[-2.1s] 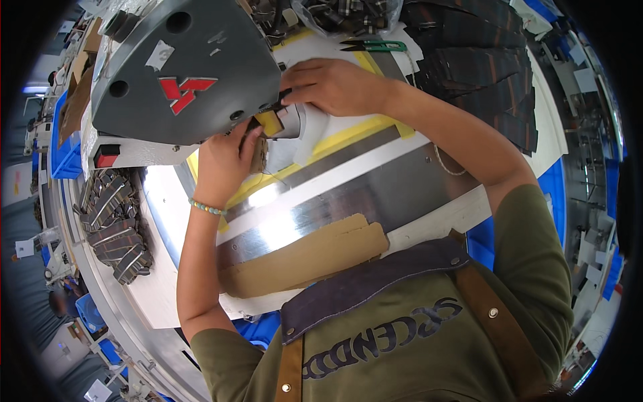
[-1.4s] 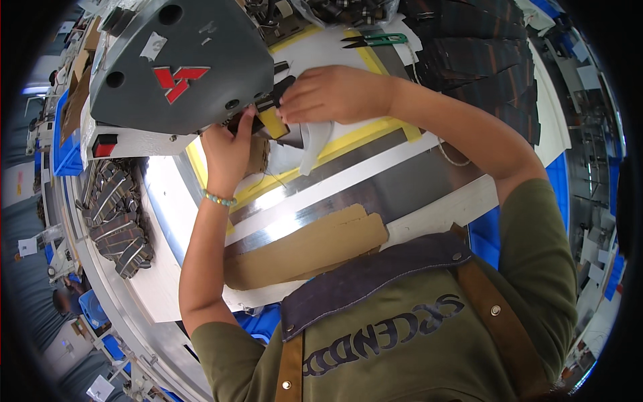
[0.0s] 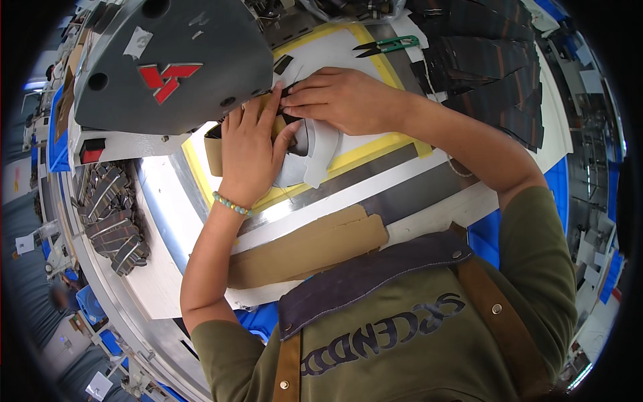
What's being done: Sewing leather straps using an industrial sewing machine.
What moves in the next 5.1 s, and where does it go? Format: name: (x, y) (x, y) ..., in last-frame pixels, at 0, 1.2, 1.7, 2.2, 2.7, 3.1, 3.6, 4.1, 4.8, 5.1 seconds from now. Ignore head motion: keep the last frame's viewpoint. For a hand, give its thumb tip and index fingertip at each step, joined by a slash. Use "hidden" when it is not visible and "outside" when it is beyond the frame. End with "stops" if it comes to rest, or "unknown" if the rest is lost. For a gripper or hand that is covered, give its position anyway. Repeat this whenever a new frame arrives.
plaid strap assembly with tan and white backing: (299, 149) (295, 138) (284, 120) (283, 119) (288, 135) (289, 135) (287, 134) (287, 133) (289, 136) (289, 138)
left hand: (292, 124)/(276, 93) (266, 136)/(256, 108) (257, 117)/(244, 106) (251, 118)/(247, 100) (256, 129)/(251, 103) (254, 131)/(252, 103) (249, 129)/(242, 106) (250, 128)/(241, 107) (253, 131)/(243, 110) (254, 133)/(243, 112)
right hand: (316, 119)/(287, 110) (311, 111)/(287, 103) (303, 83)/(280, 77) (302, 93)/(282, 92) (306, 96)/(285, 91) (310, 97)/(287, 96) (309, 95)/(285, 93) (309, 94)/(285, 91) (310, 97)/(288, 94) (311, 100)/(290, 95)

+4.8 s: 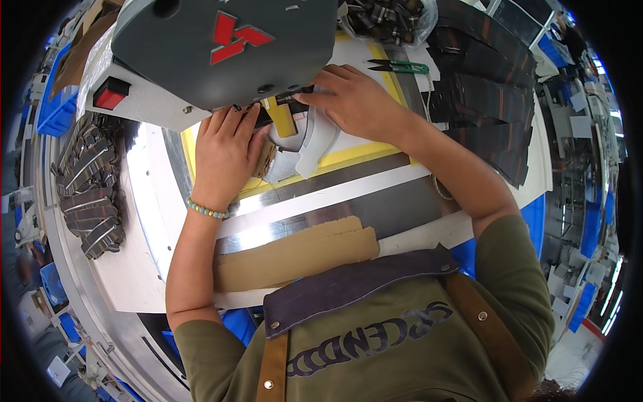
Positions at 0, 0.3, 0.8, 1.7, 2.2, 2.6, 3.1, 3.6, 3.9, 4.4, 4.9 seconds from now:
plaid strap assembly with tan and white backing: (295, 141) (295, 143) (296, 145) (294, 138) (291, 140) (288, 143) (292, 146) (294, 148) (291, 145) (288, 138) (279, 144)
left hand: (261, 128)/(256, 105) (262, 130)/(256, 107) (262, 130)/(255, 108) (255, 124)/(244, 103) (253, 122)/(242, 104) (242, 115)/(230, 106) (242, 112)/(227, 110) (248, 115)/(232, 119) (247, 117)/(231, 114) (249, 119)/(226, 126) (250, 125)/(243, 111)
right hand: (323, 107)/(302, 99) (323, 110)/(304, 101) (324, 110)/(304, 101) (324, 104)/(302, 96) (323, 102)/(301, 93) (327, 104)/(303, 95) (326, 109)/(304, 99) (328, 113)/(304, 102) (328, 110)/(305, 101) (319, 94)/(310, 81) (306, 111)/(300, 99)

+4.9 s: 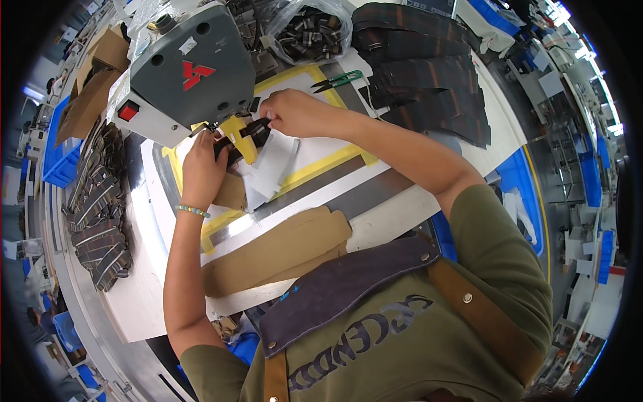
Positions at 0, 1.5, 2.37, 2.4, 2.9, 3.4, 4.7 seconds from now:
plaid strap assembly with tan and white backing: (253, 161) (265, 200) (544, 137) (543, 143) hidden hidden hidden
stack of tan leather strips: (279, 252) (279, 252) (279, 252) (279, 252) (263, 229) (266, 230) (266, 237)
tan leather strip: hidden hidden hidden hidden hidden (261, 214) (222, 171)
left hand: (228, 148)/(221, 138) (238, 187)/(239, 184) (274, 229)/(278, 195) (281, 236)/(281, 201) (256, 220)/(236, 204) (265, 210)/(257, 193) (223, 158)/(226, 158)
right hand: (270, 129)/(265, 121) (271, 151)/(272, 140) (561, 157)/(560, 130) (561, 157)/(561, 133) (354, 173)/(340, 149) (288, 188)/(289, 178) (272, 143)/(259, 132)

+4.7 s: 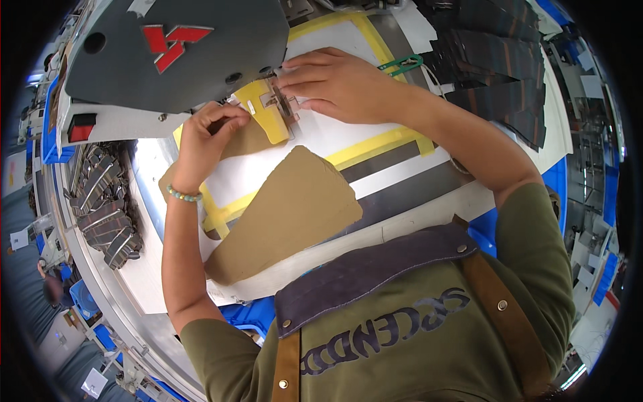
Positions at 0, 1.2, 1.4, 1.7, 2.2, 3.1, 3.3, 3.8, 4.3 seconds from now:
tan leather strip: (239, 141) (235, 134) (234, 130) (208, 145) stops
plaid strap piece with white stripe: hidden hidden hidden hidden (102, 173) (264, 219) (285, 226) (274, 223) (221, 136)
left hand: (240, 126)/(243, 125) (236, 112)/(236, 107) (215, 135)/(215, 118) (243, 172)/(233, 134) (103, 187)/(96, 173) (267, 236)/(257, 220) (280, 245)/(279, 226) (284, 221)/(278, 214) (192, 138)/(192, 137)
right hand: (304, 111)/(287, 95) (308, 121)/(292, 113) (309, 121)/(292, 114) (312, 122)/(291, 114) (319, 108)/(294, 97) (303, 230)/(264, 166) (325, 227)/(309, 206) (306, 234)/(269, 200) (315, 120)/(294, 110)

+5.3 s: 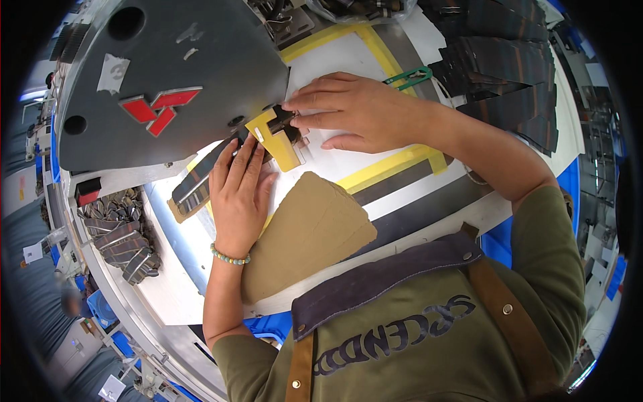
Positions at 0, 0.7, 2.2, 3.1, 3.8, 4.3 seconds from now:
right hand: (330, 146)/(299, 125) (327, 151)/(299, 135) (330, 150)/(304, 132) (329, 144)/(308, 125) (329, 150)/(303, 132) (325, 130)/(303, 113)

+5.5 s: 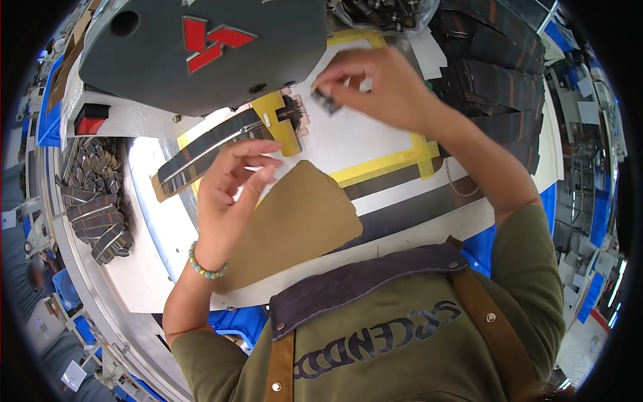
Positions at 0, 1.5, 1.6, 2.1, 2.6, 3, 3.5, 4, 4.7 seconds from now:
plaid strap piece with white stripe: (213, 147) (206, 150) (207, 150) (206, 150) (206, 149) (198, 141) (199, 139) (213, 142) (237, 136)
small plaid loop: (325, 98) (283, 111) (286, 111) (284, 113) (283, 112) (286, 94) (291, 95) (292, 101) (289, 108)
left hand: (270, 172)/(270, 145) (282, 166)/(278, 117) (281, 165)/(278, 117) (281, 161)/(277, 118) (278, 161)/(274, 123) (276, 140)/(275, 100) (274, 134)/(272, 95) (281, 149)/(282, 109) (307, 214)/(309, 168)
right hand: (328, 92)/(323, 88) (306, 123)/(298, 115) (313, 123)/(304, 114) (318, 140)/(293, 117) (315, 135)/(295, 108) (309, 106)/(296, 73) (308, 102)/(297, 71) (319, 117)/(304, 87) (465, 125)/(460, 106)

